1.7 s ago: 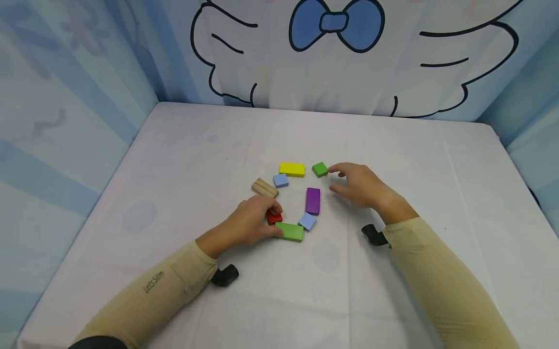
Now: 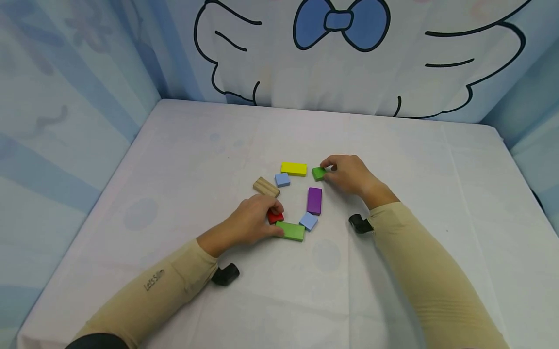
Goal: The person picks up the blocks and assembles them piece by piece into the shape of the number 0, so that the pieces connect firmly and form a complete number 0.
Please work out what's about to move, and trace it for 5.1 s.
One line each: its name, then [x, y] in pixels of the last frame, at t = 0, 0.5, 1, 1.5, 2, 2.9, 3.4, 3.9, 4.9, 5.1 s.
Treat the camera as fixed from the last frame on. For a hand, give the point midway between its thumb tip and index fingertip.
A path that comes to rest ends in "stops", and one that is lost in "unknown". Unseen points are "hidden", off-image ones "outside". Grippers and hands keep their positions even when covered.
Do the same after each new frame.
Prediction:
small green square block: [319, 174] [316, 176] [315, 177] [310, 176] [298, 176] [307, 173] [314, 175] [313, 177] stops
yellow rectangular block: [294, 169] [294, 169] [294, 169] [290, 168] [281, 166] [275, 163] stops
right hand: [325, 171] [322, 173] [319, 173] [313, 173] [302, 173] [311, 171] [319, 174] [318, 175] stops

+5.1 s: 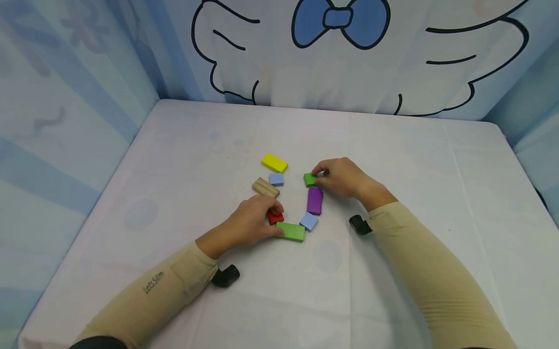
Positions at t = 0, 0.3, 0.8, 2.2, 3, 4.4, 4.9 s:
right hand: [316, 178] [316, 178] [317, 179] [319, 177] [320, 192] [309, 217] [310, 215]

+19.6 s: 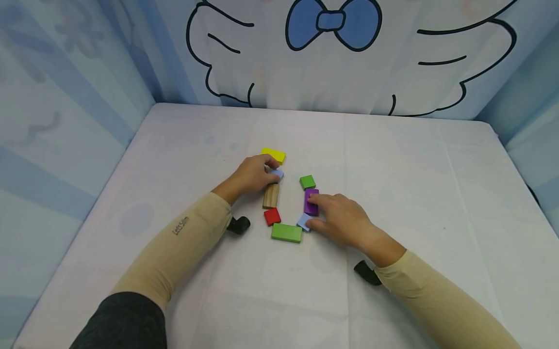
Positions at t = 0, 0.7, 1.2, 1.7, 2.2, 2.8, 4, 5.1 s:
left hand: [281, 173] [281, 174] [281, 174] [281, 174] [281, 173] [296, 174] [287, 174] [280, 174]

